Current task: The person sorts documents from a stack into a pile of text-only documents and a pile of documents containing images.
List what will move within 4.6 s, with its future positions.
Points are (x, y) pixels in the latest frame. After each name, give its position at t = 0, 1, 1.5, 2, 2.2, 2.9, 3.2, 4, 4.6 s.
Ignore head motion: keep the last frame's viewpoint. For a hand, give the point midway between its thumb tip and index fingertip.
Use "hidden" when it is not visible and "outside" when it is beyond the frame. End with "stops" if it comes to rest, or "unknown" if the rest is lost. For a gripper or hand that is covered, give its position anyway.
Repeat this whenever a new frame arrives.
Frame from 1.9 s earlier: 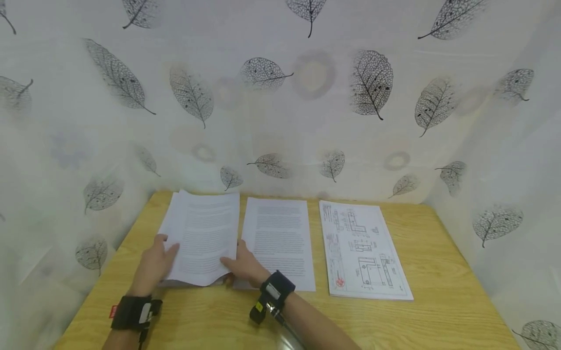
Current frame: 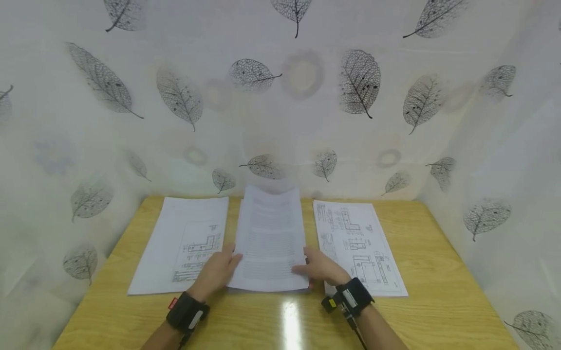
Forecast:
left hand: (239, 254) (238, 261) (237, 262) (220, 250) (199, 246) (161, 261) (153, 265) (150, 262) (161, 255)
right hand: (291, 263) (300, 262) (299, 261) (281, 248) (265, 250) (216, 269) (208, 275) stops

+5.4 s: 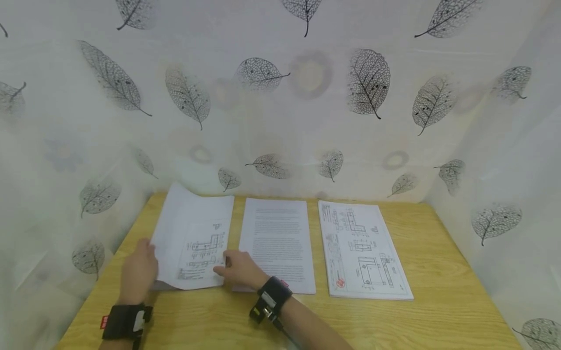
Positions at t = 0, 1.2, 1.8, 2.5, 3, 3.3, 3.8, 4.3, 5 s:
sheet with small technical drawing: (193, 236) (232, 226) (256, 223) (295, 231) (321, 231) (337, 230) (359, 238) (366, 246) (364, 247)
left hand: (146, 247) (193, 238) (225, 243) (265, 255) (289, 254) (305, 252) (325, 257) (332, 262) (327, 262)
right hand: (216, 271) (255, 241) (284, 235) (324, 245) (351, 254) (368, 255) (394, 259) (404, 268) (401, 266)

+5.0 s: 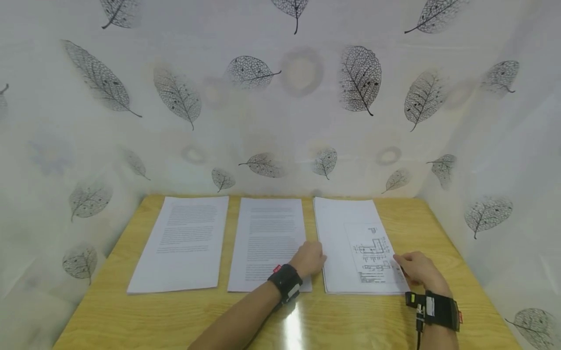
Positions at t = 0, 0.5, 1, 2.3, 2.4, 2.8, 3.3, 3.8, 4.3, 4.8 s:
left hand: (323, 260) (318, 258) (303, 250) (230, 233) (221, 233) (187, 243) (157, 255) (154, 254) (160, 245) (151, 237)
right hand: (396, 262) (396, 256) (363, 246) (269, 248) (256, 253) (225, 268) (218, 278) stops

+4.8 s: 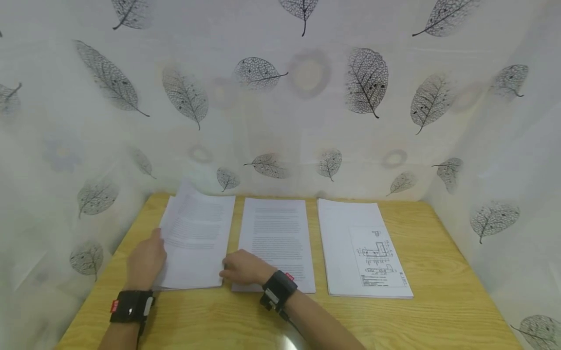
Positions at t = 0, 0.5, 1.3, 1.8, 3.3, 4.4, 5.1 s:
text-only sheet: (195, 236) (195, 226) (234, 223) (258, 232) (275, 243) stops
left hand: (156, 235) (150, 232) (197, 227) (229, 239) (242, 241) (233, 244) (204, 250)
right hand: (224, 276) (225, 249) (268, 227) (290, 238) (305, 256) (297, 246) (235, 258)

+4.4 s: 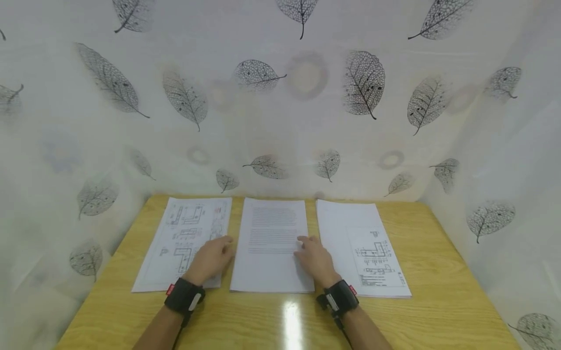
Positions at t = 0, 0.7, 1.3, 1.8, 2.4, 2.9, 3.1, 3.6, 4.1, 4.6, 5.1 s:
technical drawing sheet with red stamp: (189, 241) (189, 241) (189, 241) (189, 241) (188, 241) (189, 236) (189, 234) (185, 214) (202, 212) (229, 219) (256, 219)
left hand: (232, 245) (203, 251) (165, 258) (157, 258) (153, 251) (156, 238) (150, 239) (142, 227) (153, 224) (185, 223) (221, 234)
right hand: (297, 246) (234, 259) (211, 270) (209, 269) (211, 271) (213, 269) (213, 268) (218, 255) (223, 244) (248, 245) (278, 240)

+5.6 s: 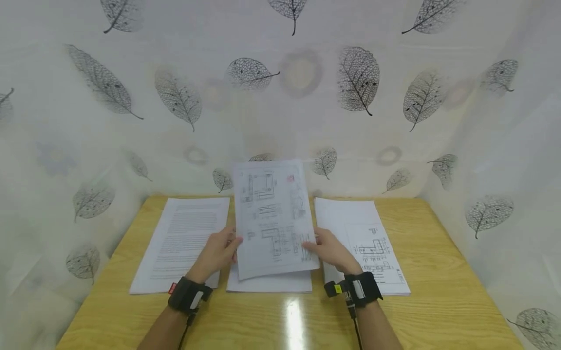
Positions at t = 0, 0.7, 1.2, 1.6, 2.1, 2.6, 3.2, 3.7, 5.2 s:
technical drawing sheet with red stamp: (274, 220) (306, 227) (331, 232) (345, 233) (358, 240) stops
left hand: (241, 238) (273, 241) (299, 240) (308, 242) (324, 247) (325, 256) (326, 262) (326, 263) (255, 236)
right hand: (300, 238) (335, 247) (363, 254) (378, 254) (393, 264) (396, 264) (397, 262) (394, 259) (317, 237)

